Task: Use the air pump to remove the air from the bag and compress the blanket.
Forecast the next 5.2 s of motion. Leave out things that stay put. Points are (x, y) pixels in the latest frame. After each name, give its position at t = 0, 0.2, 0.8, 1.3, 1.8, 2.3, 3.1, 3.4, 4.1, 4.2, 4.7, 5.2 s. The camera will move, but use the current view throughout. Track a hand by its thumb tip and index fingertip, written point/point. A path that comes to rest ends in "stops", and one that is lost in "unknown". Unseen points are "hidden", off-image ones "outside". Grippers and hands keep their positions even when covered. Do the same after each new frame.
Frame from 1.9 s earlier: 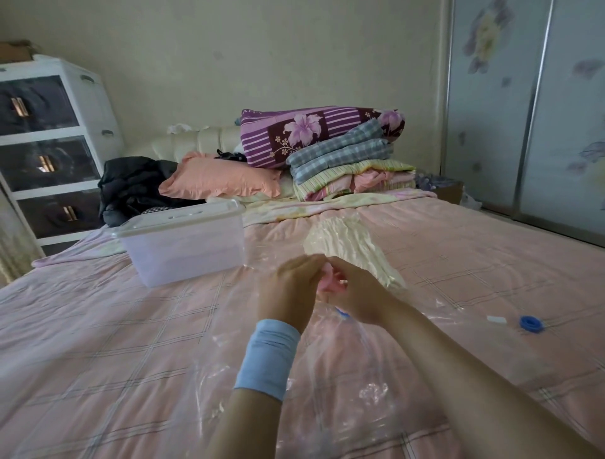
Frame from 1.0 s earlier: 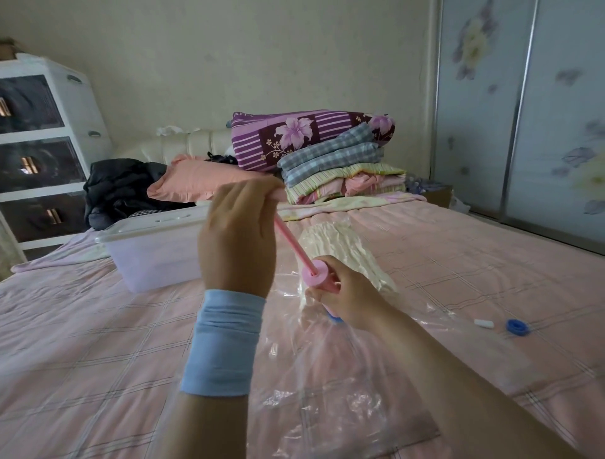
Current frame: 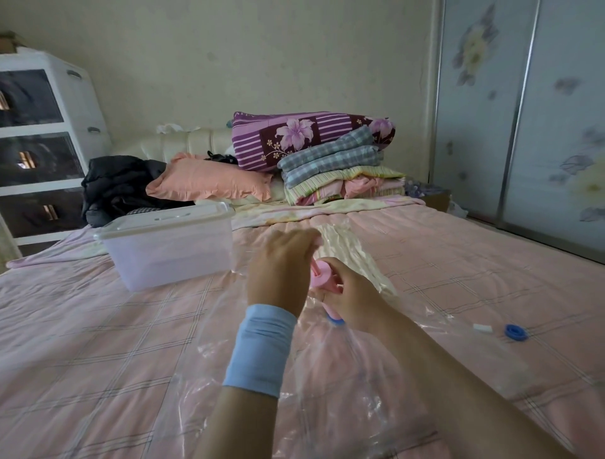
pink hand air pump: (322, 278) (318, 276) (317, 275) (319, 275) (320, 276) (332, 289) (345, 290) (354, 275) (360, 280) (357, 281) (353, 283) (352, 284)
left hand: (311, 239)/(317, 245) (280, 187)/(283, 189) (274, 188)/(277, 188) (297, 209)/(294, 214) (308, 234)/(309, 237) (329, 271)/(334, 263) (348, 278)/(352, 260) (359, 281)/(355, 254) (374, 287)/(369, 266) (373, 286)/(370, 269) (367, 286)/(366, 272) (365, 287)/(365, 269)
right hand: (309, 293)/(313, 266) (308, 293)/(312, 267) (307, 293)/(311, 268) (309, 292)/(312, 266) (308, 293)/(314, 267) (315, 292)/(314, 271) (343, 268)/(339, 256) (372, 197)/(367, 197) (366, 252)/(352, 242) (362, 266)/(348, 256) (360, 265)/(345, 259) (357, 265)/(345, 263)

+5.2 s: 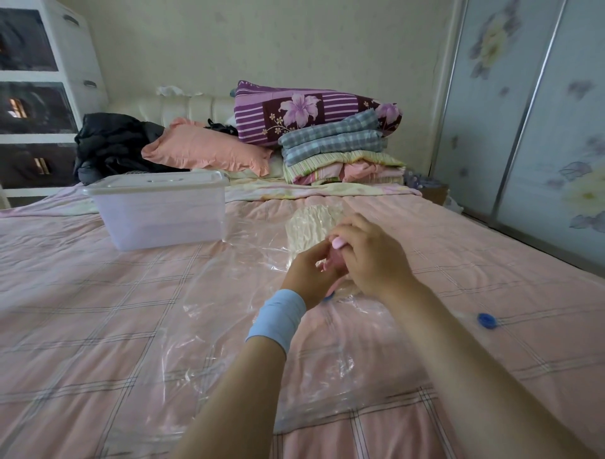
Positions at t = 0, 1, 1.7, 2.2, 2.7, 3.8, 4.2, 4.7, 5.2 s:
left hand: (348, 263)/(350, 245) (339, 258)/(345, 247) (345, 263)/(343, 237) (342, 263)/(340, 239) (342, 263)/(343, 238) (343, 262)/(346, 237) (342, 262)/(348, 247) (341, 265)/(348, 256) (341, 267)/(347, 259)
right hand: (343, 240)/(331, 238) (333, 240)/(325, 236) (365, 159)/(355, 163) (350, 178)/(341, 178) (355, 173)/(345, 175) (362, 172)/(346, 168) (343, 238)/(330, 235) (341, 255)/(333, 253) (342, 256)/(330, 248)

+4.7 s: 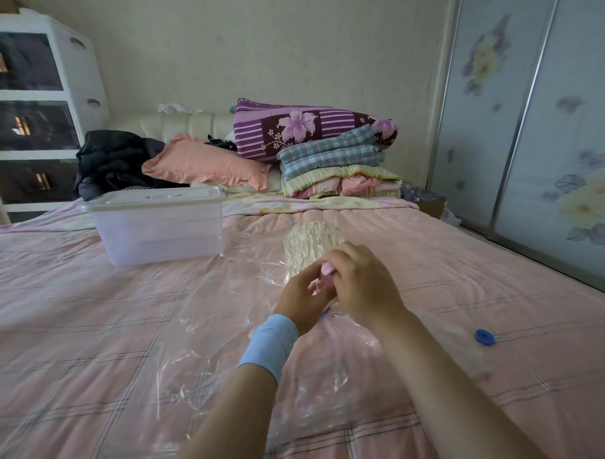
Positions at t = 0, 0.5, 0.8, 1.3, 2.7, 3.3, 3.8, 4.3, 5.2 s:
left hand: (335, 282)/(342, 272) (336, 284)/(342, 276) (340, 283)/(340, 260) (342, 281)/(341, 258) (342, 289)/(343, 267) (338, 290)/(342, 274) (340, 288)/(340, 264) (336, 282)/(335, 259) (328, 292)/(336, 278)
right hand: (334, 273)/(327, 270) (335, 274)/(324, 265) (352, 200)/(342, 198) (355, 198)/(344, 199) (347, 235)/(332, 225) (335, 265)/(327, 262) (339, 241)/(333, 242) (346, 209)/(338, 209) (326, 273)/(319, 272)

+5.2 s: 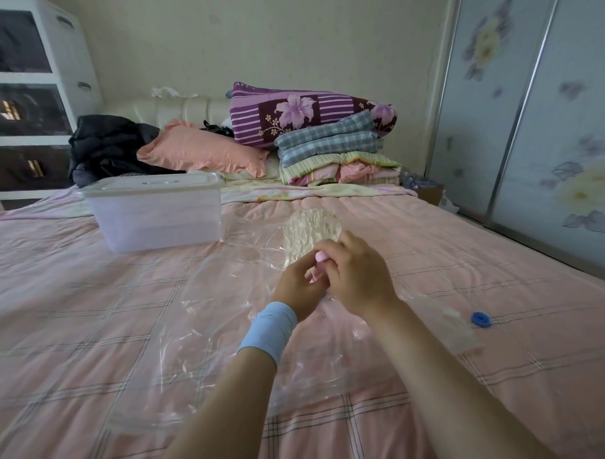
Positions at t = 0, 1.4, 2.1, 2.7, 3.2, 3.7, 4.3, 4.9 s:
left hand: (329, 275)/(337, 262) (334, 271)/(335, 251) (335, 272)/(342, 253) (330, 277)/(339, 266) (337, 275)/(332, 254) (316, 282)/(330, 262) (324, 276)/(321, 259) (326, 277)/(316, 259)
right hand: (328, 256)/(320, 256) (333, 221)/(325, 205) (328, 247)/(318, 223) (324, 258)/(319, 254) (333, 200)/(325, 191) (309, 274)/(336, 227) (314, 264)/(323, 227) (307, 272)/(326, 250)

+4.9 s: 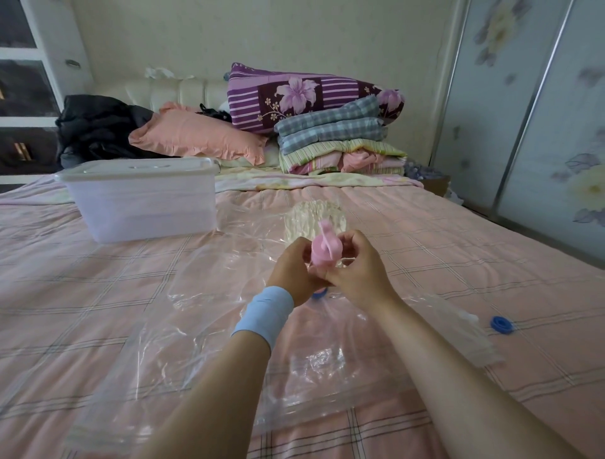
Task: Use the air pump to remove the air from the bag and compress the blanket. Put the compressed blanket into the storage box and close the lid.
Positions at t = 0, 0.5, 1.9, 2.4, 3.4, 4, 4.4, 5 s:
pink hand air pump: (324, 256) (325, 258) (432, 282) (427, 284) stops
blue valve cap: (502, 325) (502, 325) (503, 324) (428, 310) (306, 287) stops
left hand: (330, 275)/(318, 254) (329, 284)/(320, 253) (434, 273)/(422, 261) (306, 278)/(308, 266) (303, 299)/(299, 259) (304, 299)/(299, 259) stops
right hand: (308, 270)/(330, 245) (309, 273)/(329, 250) (494, 326)/(477, 317) (335, 276)/(340, 272) (318, 288)/(310, 285) (315, 286)/(314, 284) (310, 284)/(320, 276) (312, 284)/(310, 284)

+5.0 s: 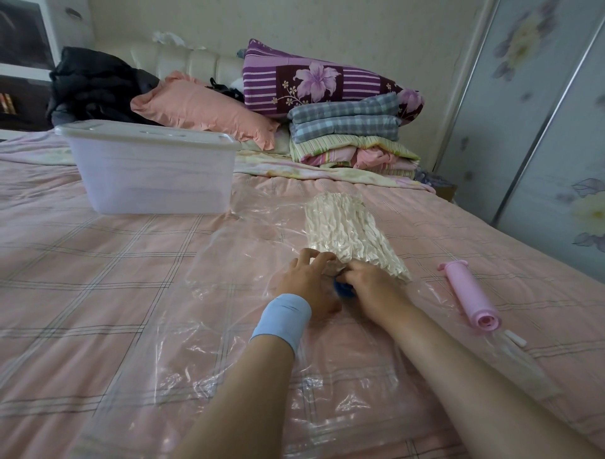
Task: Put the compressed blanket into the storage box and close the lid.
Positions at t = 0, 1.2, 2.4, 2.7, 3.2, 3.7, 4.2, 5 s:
pink hand air pump: (470, 295) (470, 295) (470, 295) (470, 295) (470, 295) (483, 274) (527, 306) (527, 306)
blue valve cap: (344, 288) (343, 286) (343, 285) (342, 286) (342, 284) (357, 288) (379, 294) (349, 318)
clear vacuum bag with cream blanket: (329, 312) (329, 312) (329, 312) (329, 312) (329, 312) (329, 312) (329, 312) (322, 265)
left hand: (339, 294)/(336, 254) (339, 295)/(335, 253) (340, 298)/(336, 254) (343, 299)/(337, 249) (340, 300)/(340, 247) (395, 317)/(392, 271) (408, 448)/(413, 351) (337, 198)/(354, 204)
right hand: (346, 283)/(342, 283) (350, 288)/(342, 286) (349, 282)/(351, 276) (344, 284)/(346, 275) (350, 280)/(351, 277) (459, 293)/(455, 274) (467, 454)/(405, 339) (424, 260)/(412, 247)

